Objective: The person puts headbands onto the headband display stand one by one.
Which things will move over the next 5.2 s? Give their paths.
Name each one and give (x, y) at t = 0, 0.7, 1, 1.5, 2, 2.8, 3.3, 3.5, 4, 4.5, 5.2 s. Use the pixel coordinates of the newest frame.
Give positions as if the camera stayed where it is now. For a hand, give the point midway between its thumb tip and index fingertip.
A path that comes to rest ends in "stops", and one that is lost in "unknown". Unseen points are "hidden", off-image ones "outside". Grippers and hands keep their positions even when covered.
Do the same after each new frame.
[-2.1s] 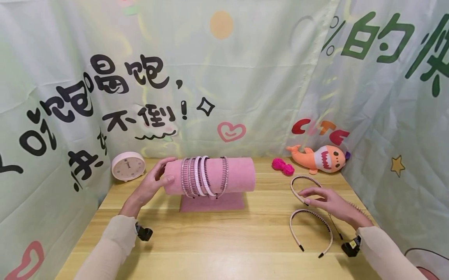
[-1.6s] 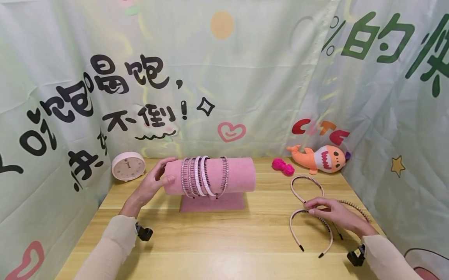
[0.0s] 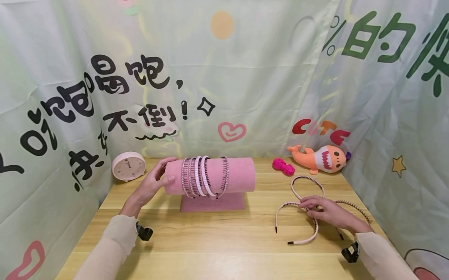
pale pink toothed headband: (297, 223) (292, 221) (292, 220) (286, 212) (283, 200) (271, 181) (264, 175) (261, 175) (253, 175) (254, 175) (250, 175)
right hand: (307, 211) (304, 208) (305, 205) (302, 200) (298, 190) (282, 170) (270, 164) (265, 164) (255, 164) (255, 162) (253, 168)

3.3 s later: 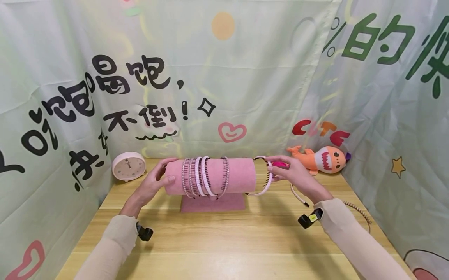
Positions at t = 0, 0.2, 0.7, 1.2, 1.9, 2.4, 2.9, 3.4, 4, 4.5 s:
pale pink toothed headband: (264, 176) (261, 176) (253, 176) (254, 175) (250, 176) (238, 176) (230, 177) stops
right hand: (270, 165) (265, 164) (255, 164) (256, 162) (253, 168) (242, 167) (233, 168) (229, 167) (248, 160) (288, 166)

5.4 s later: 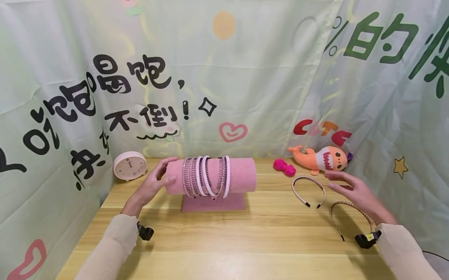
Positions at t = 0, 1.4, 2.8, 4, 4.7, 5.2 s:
beige wavy headband: (351, 222) (353, 222) (348, 223) (338, 222) (333, 219) (325, 209)
right hand: (332, 180) (358, 205) (361, 212) (359, 216) (355, 212) (348, 200)

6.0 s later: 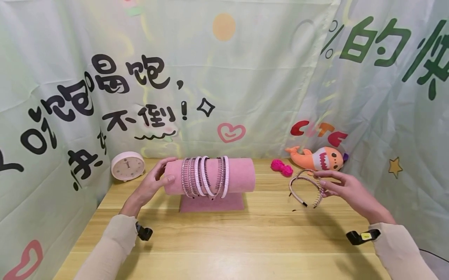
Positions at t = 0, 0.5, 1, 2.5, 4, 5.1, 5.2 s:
beige wavy headband: (307, 191) (287, 179) (269, 174) (252, 175) (234, 177) stops
right hand: (323, 179) (301, 167) (281, 162) (255, 164) (238, 167) (253, 163) (258, 163)

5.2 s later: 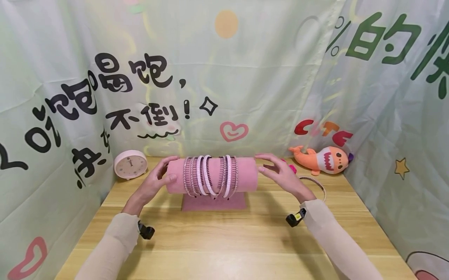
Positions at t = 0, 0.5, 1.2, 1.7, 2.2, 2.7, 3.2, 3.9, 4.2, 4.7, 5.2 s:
pale pink toothed headband: (310, 191) (310, 191) (310, 191) (310, 191) (309, 191) (308, 192) (309, 197) (312, 198) (311, 200) stops
right hand: (261, 163) (290, 168) (318, 173) (322, 178) (321, 184) (319, 186) (321, 192) (322, 190) (324, 190) (325, 191) (325, 194)

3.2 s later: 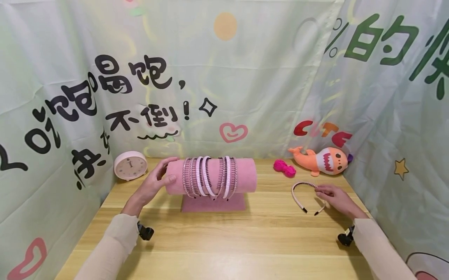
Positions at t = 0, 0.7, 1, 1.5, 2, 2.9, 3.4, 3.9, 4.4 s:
pale pink toothed headband: (309, 198) (311, 199) (310, 200) (310, 201) (311, 203) (310, 206) (308, 205) (305, 201) (299, 196)

